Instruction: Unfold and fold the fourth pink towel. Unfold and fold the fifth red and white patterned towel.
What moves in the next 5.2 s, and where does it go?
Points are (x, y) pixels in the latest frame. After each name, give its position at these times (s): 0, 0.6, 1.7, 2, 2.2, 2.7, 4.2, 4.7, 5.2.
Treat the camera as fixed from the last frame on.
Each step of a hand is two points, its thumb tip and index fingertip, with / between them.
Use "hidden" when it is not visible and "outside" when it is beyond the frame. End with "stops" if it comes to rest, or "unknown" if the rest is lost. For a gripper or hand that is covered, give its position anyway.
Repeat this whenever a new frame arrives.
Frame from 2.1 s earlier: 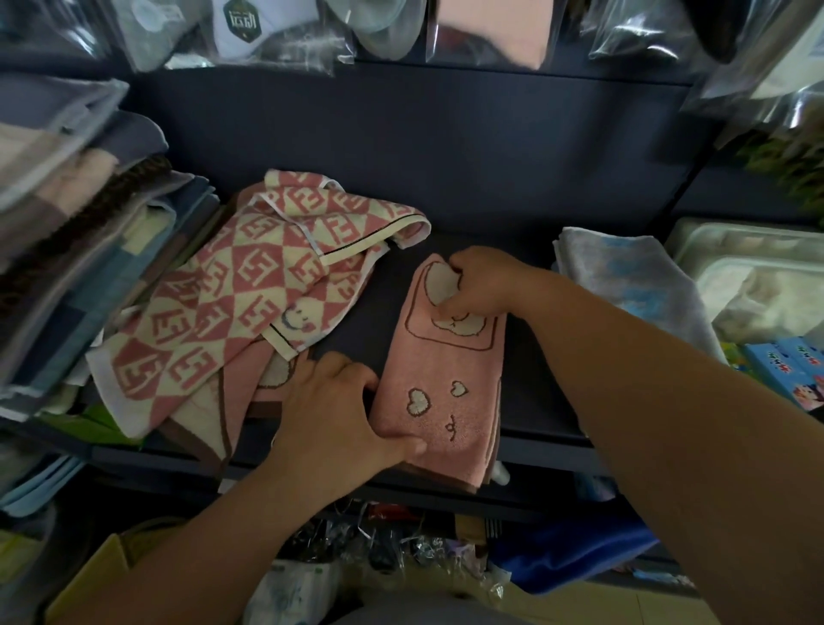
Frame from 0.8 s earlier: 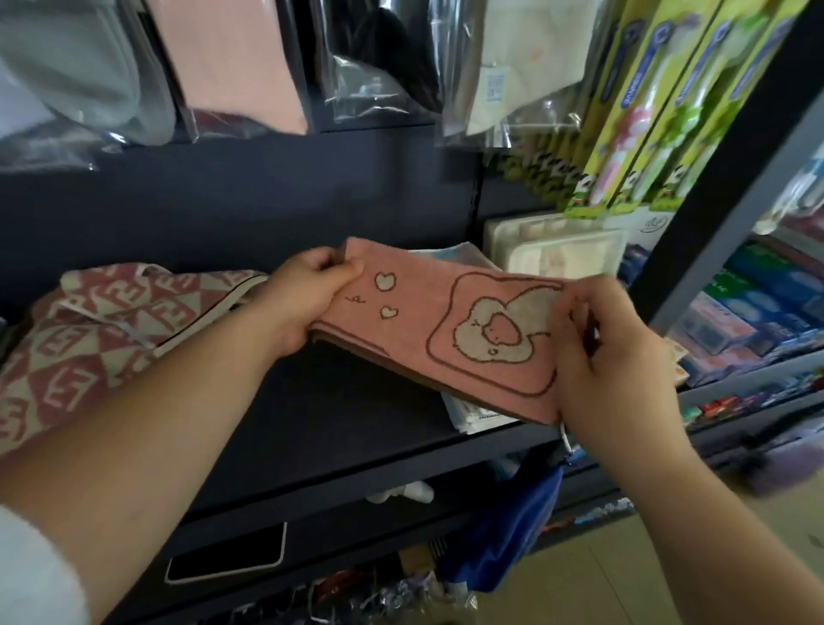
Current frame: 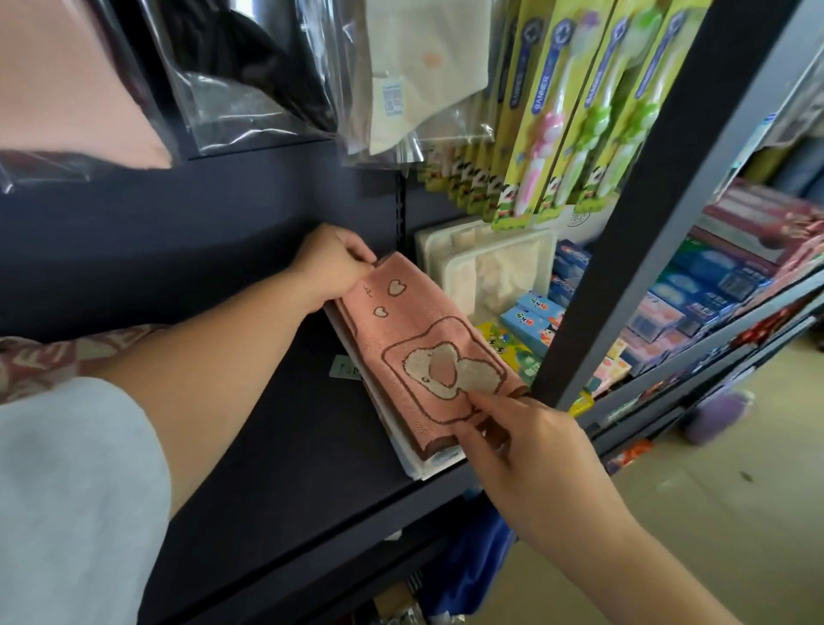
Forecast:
pink towel with duck and hearts: (418, 348) (405, 348) (426, 326) stops
red and white patterned towel: (45, 361) (45, 361) outside outside outside outside (43, 590) outside outside
left hand: (374, 270)/(379, 264) (405, 306)/(416, 269) (2, 619)/(14, 546) outside outside outside outside outside outside
right hand: (457, 420)/(458, 403) (392, 387)/(397, 335) (54, 490)/outside (68, 417)/(91, 421) (112, 325)/(100, 330) (287, 305)/(304, 338) (110, 580)/(111, 470) (107, 572)/(117, 466) (64, 624)/(51, 506)

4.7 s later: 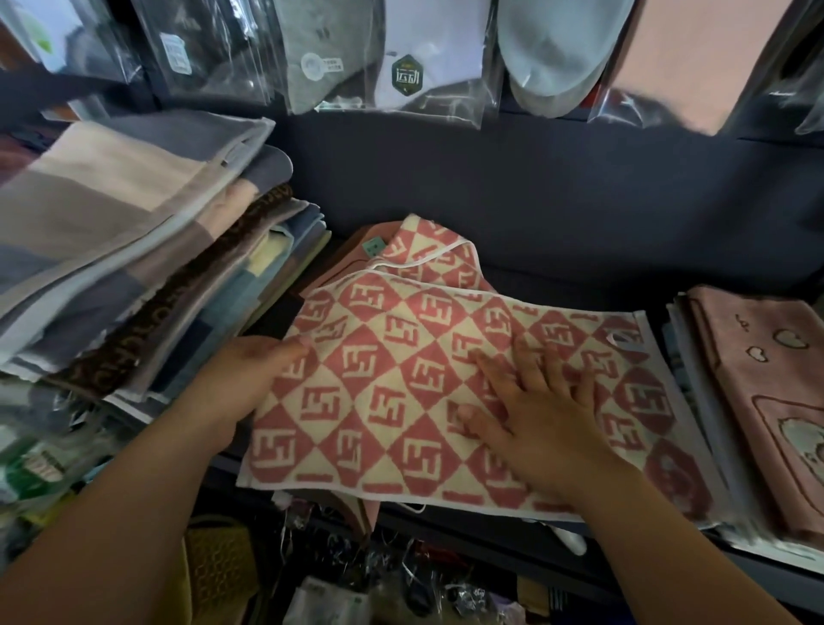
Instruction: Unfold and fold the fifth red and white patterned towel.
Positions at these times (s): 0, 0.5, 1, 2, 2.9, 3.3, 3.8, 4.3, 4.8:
red and white patterned towel: (466, 393) (452, 387) (408, 378) (517, 407) (503, 427) (493, 420) (494, 422) (494, 416) (488, 400)
left hand: (318, 335)/(317, 354) (281, 318)/(307, 312) (329, 210)/(339, 211) (582, 333)/(586, 315) (536, 468)/(547, 385) (485, 381)/(455, 313) (444, 376)/(429, 376) (433, 351)/(448, 323) (465, 326)/(468, 282)
right hand: (465, 408)/(480, 343) (429, 419)/(445, 343) (393, 363)/(402, 311) (599, 419)/(631, 412) (545, 376)/(552, 348) (526, 401)/(552, 349) (490, 424)/(514, 359) (484, 408)/(500, 350) (553, 366)/(542, 360)

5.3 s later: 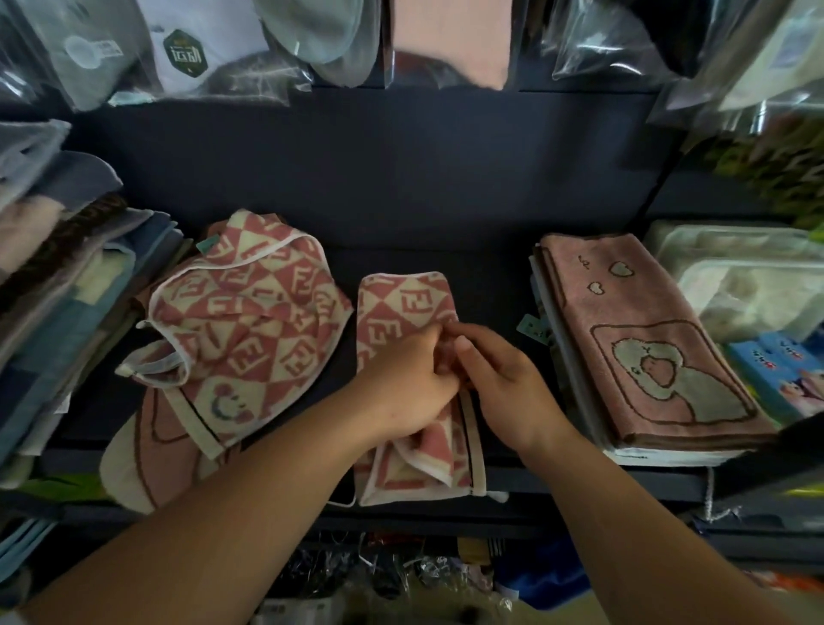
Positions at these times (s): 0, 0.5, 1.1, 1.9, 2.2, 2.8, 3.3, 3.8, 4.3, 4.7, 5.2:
red and white patterned towel: (412, 384) (414, 388) (407, 392) (412, 391) (367, 373) (337, 332) (570, 357) (656, 310) (644, 327) (625, 333) (630, 322)
left hand: (462, 366)/(468, 336) (417, 343)/(415, 296) (440, 394)/(427, 312) (354, 422)/(332, 424) (281, 363)/(283, 332) (248, 270)/(262, 245) (509, 239)/(512, 240) (662, 186)/(643, 204) (638, 234)/(638, 211) (637, 288)/(654, 243) (460, 282)/(446, 245)
right hand: (462, 338)/(442, 324) (434, 380)/(431, 362) (450, 332)/(443, 339) (404, 347)/(423, 301) (413, 357)/(428, 270) (438, 361)/(448, 337) (691, 418)/(728, 397) (705, 393)/(729, 361) (725, 428)/(760, 411) (610, 361)/(647, 301) (539, 332)/(545, 275)

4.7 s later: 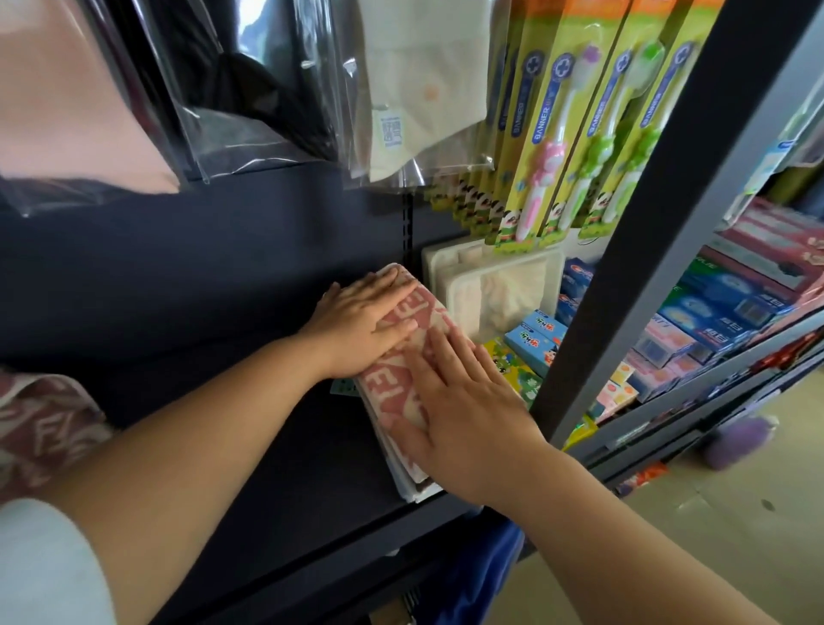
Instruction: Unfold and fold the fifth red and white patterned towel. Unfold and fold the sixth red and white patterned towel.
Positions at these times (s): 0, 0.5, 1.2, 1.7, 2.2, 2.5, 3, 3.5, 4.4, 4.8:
red and white patterned towel with smiley: (45, 425) (45, 425) outside outside outside outside outside outside (13, 585) (10, 585)
left hand: (412, 319)/(415, 274) (236, 375)/(216, 338) outside outside outside outside outside outside outside outside
right hand: (385, 409)/(412, 333) (281, 425)/(301, 349) outside/(16, 557) outside (37, 439)/(11, 452) (186, 380)/(191, 379) (175, 424)/(195, 410) (248, 315)/(259, 335) (129, 555)/(143, 453) (128, 554)/(145, 453)

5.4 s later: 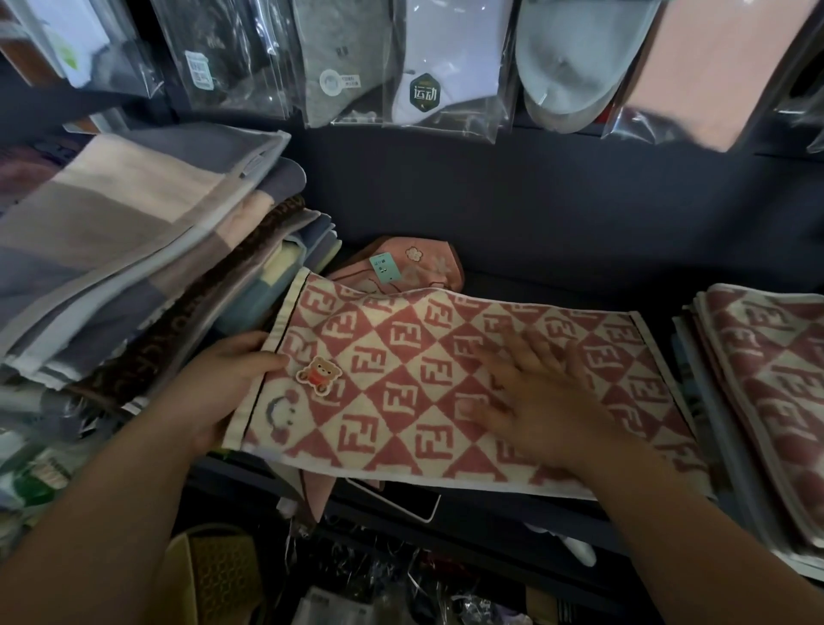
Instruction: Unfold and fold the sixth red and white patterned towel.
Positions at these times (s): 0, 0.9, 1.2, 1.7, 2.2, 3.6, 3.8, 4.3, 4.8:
red and white patterned towel with smiley: (463, 389) (490, 400) (521, 407) (543, 416) (538, 418) (524, 406) (522, 406) (508, 412) (505, 406)
left hand: (292, 359)/(304, 350) (489, 306)/(512, 279) (596, 397)/(605, 383) (503, 366)/(496, 329) (533, 419)/(516, 350) (494, 405)/(475, 341) (496, 409)/(473, 346) (488, 370)/(464, 314) (486, 370)/(440, 304)
right hand: (466, 400)/(474, 336) (593, 350)/(558, 357) (615, 365)/(581, 395) (635, 355)/(618, 367) (646, 427)/(618, 415) (620, 449)/(615, 419) (614, 457)/(623, 432) (617, 345)/(624, 347) (604, 326)/(610, 322)

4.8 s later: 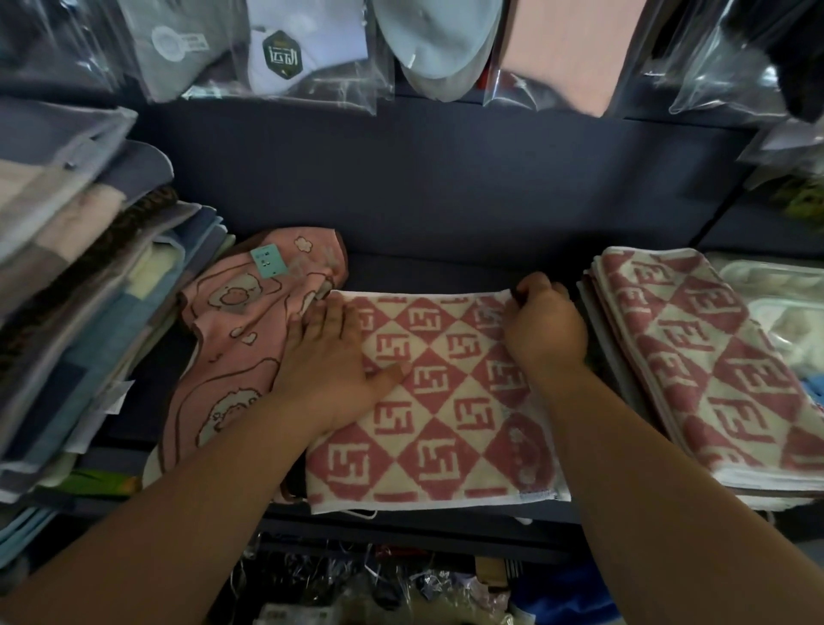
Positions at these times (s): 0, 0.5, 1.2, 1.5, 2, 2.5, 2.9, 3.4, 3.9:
red and white patterned towel with smiley: (430, 393) (427, 394) (431, 398) (423, 397) (457, 385) (464, 393) (441, 410) (423, 421) (427, 429)
left hand: (405, 361)/(352, 296) (402, 364)/(349, 295) (379, 377)/(385, 361) (358, 378)/(374, 359) (478, 349)/(486, 317) (494, 361)/(497, 373) (457, 362)/(451, 311) (474, 430)/(459, 314) (414, 472)/(365, 414)
right hand: (516, 298)/(522, 293) (430, 348)/(447, 298) (427, 402)/(449, 332) (415, 398)/(439, 329) (535, 332)/(499, 349) (506, 357)/(477, 366) (473, 424)/(458, 393) (467, 330)/(453, 303) (462, 383)/(480, 341)

